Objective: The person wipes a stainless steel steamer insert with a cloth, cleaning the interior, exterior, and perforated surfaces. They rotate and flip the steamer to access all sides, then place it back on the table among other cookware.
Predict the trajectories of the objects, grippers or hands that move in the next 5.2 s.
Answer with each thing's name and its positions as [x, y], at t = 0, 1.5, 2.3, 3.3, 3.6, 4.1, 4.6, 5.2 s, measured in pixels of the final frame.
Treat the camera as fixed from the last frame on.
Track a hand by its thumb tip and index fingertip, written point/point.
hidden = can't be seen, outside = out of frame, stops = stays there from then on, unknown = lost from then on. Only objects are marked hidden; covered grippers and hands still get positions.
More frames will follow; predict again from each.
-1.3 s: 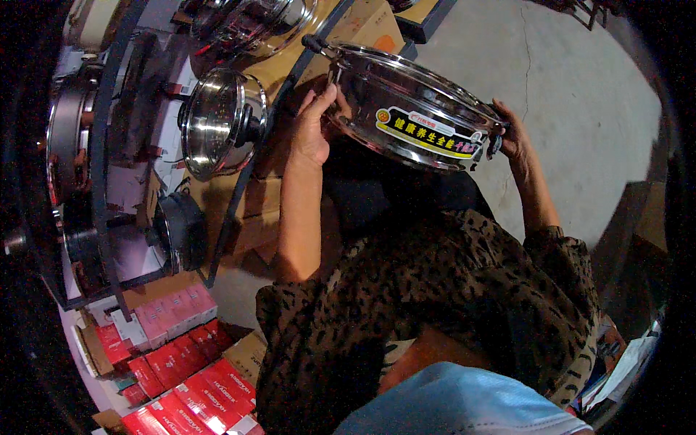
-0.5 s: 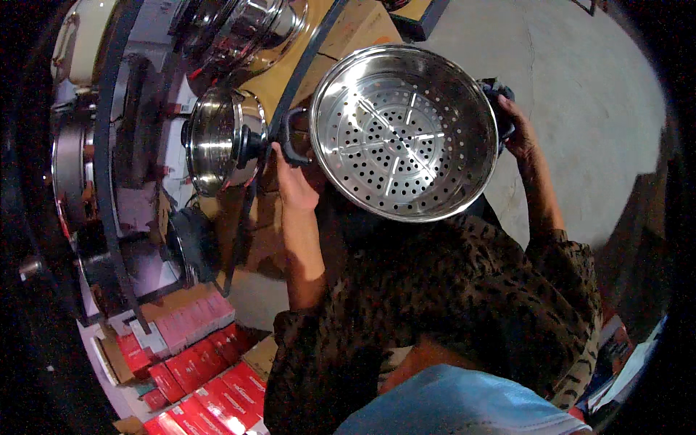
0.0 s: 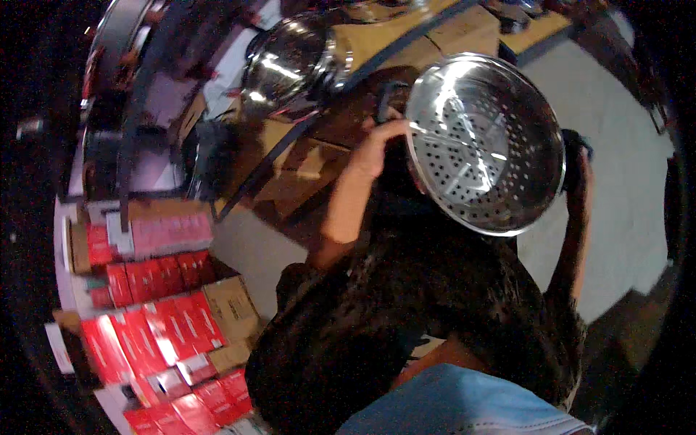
steel steamer insert with yellow label: [484, 145] [463, 163] [455, 171] [460, 177] [456, 181] [452, 181] [455, 181] [464, 172]
gray-blue cleaning cloth: [574, 150] [504, 109] hidden [492, 105] [473, 109] [430, 119] [491, 199] [423, 126]
left hand: [403, 125]/[399, 121] [396, 168]/[388, 170] [391, 177]/[386, 155] [396, 174]/[393, 163] [395, 175]/[393, 165] [386, 176]/[385, 160] [381, 174]/[387, 161] [382, 158]/[395, 153]
right hand: [586, 152]/[577, 140] [505, 144]/[502, 127] [437, 226]/[430, 217] [502, 134]/[493, 118] [501, 192]/[499, 180] [434, 126]/[430, 120] [505, 193]/[495, 180] [435, 157]/[420, 140]

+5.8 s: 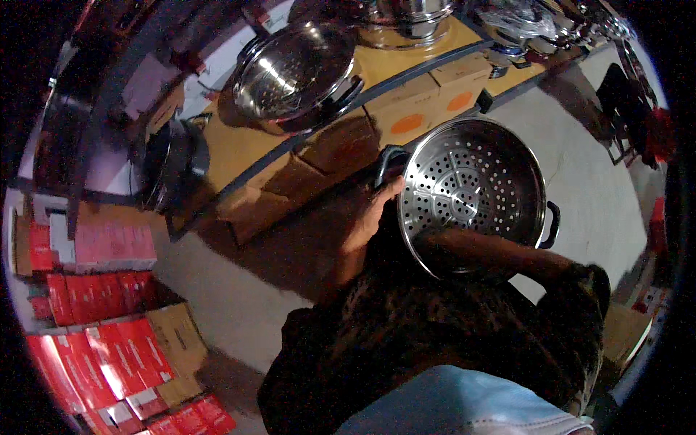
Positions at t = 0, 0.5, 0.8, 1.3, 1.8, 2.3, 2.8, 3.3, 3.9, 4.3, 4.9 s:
steel steamer insert with yellow label: [472, 200] [471, 200] [477, 203] [479, 209] [503, 210] [523, 212] [502, 197] [505, 195] [504, 206] stops
gray-blue cleaning cloth: [428, 245] [415, 176] [447, 125] [552, 217] [581, 231] [604, 208] [519, 130] [468, 247] [511, 171] [517, 134] [530, 195]
left hand: [400, 189]/[403, 180] [389, 191]/[394, 180] [394, 188]/[395, 177] [396, 187]/[398, 177] [427, 172]/[425, 168] [479, 131]/[477, 130] [466, 128]/[466, 134] [457, 119]/[466, 129] [463, 128]/[470, 138] [459, 141]/[467, 149] [464, 145]/[472, 155]
right hand: [437, 234]/[428, 222] [426, 191]/[417, 173] [451, 143]/[445, 125] [550, 223]/[546, 209] [585, 237]/[584, 225] [603, 219]/[598, 206] [517, 142]/[515, 133] [486, 263]/[478, 256] [520, 196]/[520, 170] [523, 158]/[524, 136] [538, 207]/[538, 198]

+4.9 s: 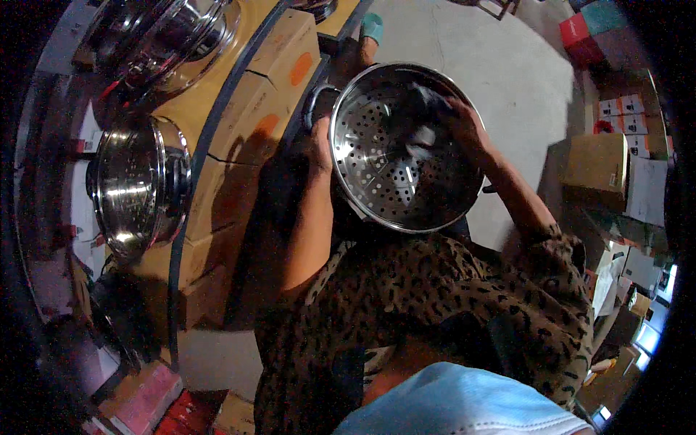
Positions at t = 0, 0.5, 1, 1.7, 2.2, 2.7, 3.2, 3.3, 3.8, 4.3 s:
steel steamer insert with yellow label: [407, 148] [411, 149] [403, 143] [386, 149] [262, 346] [239, 326] [214, 327] [205, 326] [141, 299] [122, 250]
steel steamer insert with black handles: [140, 185] [140, 185] [140, 185] [140, 185] [140, 185] [143, 177] [164, 179] [189, 178] [317, 123] [392, 103]
gray-blue cleaning cloth: [428, 111] [391, 191] [481, 109] [511, 177] [293, 249] [227, 187] [243, 190] [300, 196] [460, 207] [480, 203]
left hand: [324, 115]/[340, 116] [322, 124]/[335, 124] [319, 107]/[329, 106] [235, 257]/[255, 227] [277, 357]/[277, 345] [278, 360]/[267, 345] [263, 359]/[254, 349] [257, 359]/[249, 347] [188, 319]/[187, 303] [133, 275]/[141, 268]
right hand: [446, 118]/[440, 108] [395, 213]/[387, 209] [507, 117]/[507, 109] [505, 145]/[492, 120] [312, 272]/[281, 226] [177, 166]/[193, 177] [208, 165]/[209, 168] [254, 159]/[253, 160] [465, 163]/[438, 147] [487, 165]/[468, 154]

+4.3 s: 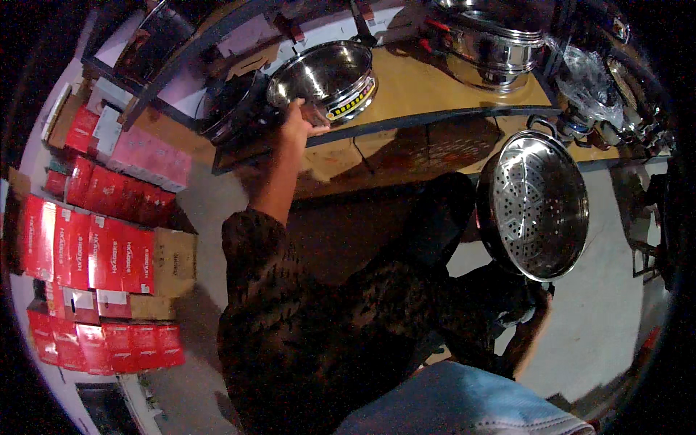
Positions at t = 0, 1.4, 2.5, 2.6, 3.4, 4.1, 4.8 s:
steel steamer insert with yellow label: [323, 84] [357, 89] stops
steel steamer insert with black handles: [535, 204] [474, 226] [490, 247] stops
gray-blue cleaning cloth: [518, 311] [517, 297] [545, 203] [544, 197] [559, 232] [463, 235] [525, 223]
left hand: [302, 101]/[309, 106] [495, 136]/[499, 149] [511, 165]/[511, 173] [511, 165]/[511, 174] [515, 174]/[514, 183] [510, 177]/[509, 186] [510, 182]/[509, 192]
right hand: [544, 290]/[540, 276] [531, 275]/[530, 267] [546, 210]/[553, 208] [540, 205]/[549, 202] [552, 250]/[558, 244] [455, 245]/[458, 235] [522, 240]/[524, 222]

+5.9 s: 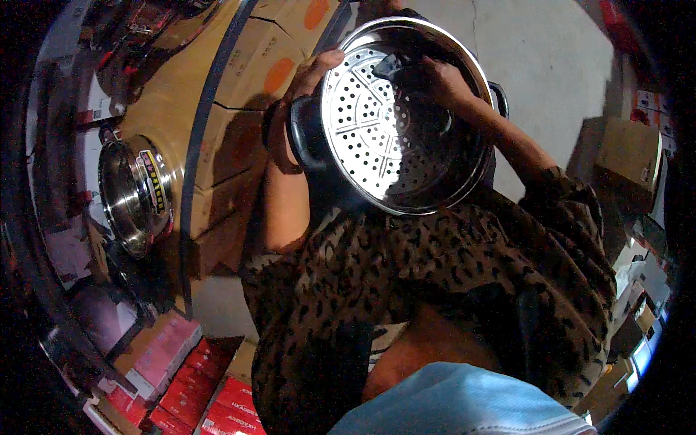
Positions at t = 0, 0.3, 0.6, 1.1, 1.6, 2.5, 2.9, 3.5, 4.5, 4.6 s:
gray-blue cleaning cloth: [398, 72] [360, 159] [449, 128] [415, 118] [416, 58] [408, 64] [377, 178] [315, 134] [410, 217] [449, 191]
left hand: [329, 59]/[341, 60] [334, 78]/[344, 50] [330, 59]/[354, 58] [333, 59]/[355, 62] [331, 53]/[365, 55] [332, 63]/[349, 57] [328, 63]/[342, 57] [328, 69]/[344, 63] [332, 61]/[350, 60] [325, 62]/[345, 62]
right hand: [424, 79]/[415, 60] [385, 163]/[361, 156] [453, 134]/[453, 127] [410, 145]/[379, 118] [424, 96]/[410, 62] [429, 80]/[413, 64] [394, 188]/[384, 182] [361, 163]/[339, 150] [450, 209]/[433, 210] [471, 194]/[460, 192]

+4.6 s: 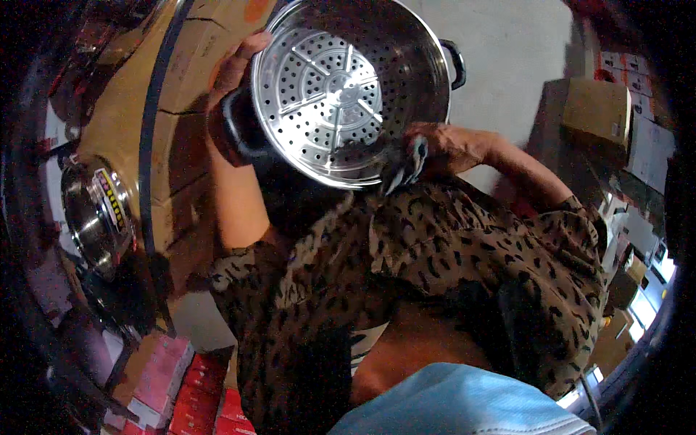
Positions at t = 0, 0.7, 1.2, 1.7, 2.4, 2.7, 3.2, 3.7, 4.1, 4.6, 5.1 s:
gray-blue cleaning cloth: [405, 165] [359, 128] [346, 40] [283, 109] [413, 107] [321, 158] [374, 18] [314, 143] [321, 40] [315, 147] [378, 35]
left hand: [255, 47]/[279, 45] [269, 48]/[283, 47] [280, 47]/[290, 51] [250, 53]/[270, 60] [278, 52]/[297, 58] [285, 48]/[302, 54] [278, 48]/[292, 48] [270, 60]/[285, 52] [278, 43]/[293, 52] stops
right hand: [429, 166]/[416, 164] [378, 155]/[355, 142] [349, 43]/[343, 28] [285, 128]/[274, 118] [427, 125]/[419, 115] [329, 168]/[312, 162] [378, 21]/[363, 1] [358, 179]/[345, 175] [346, 62]/[328, 44] [333, 167]/[313, 162] [383, 34]/[382, 25]

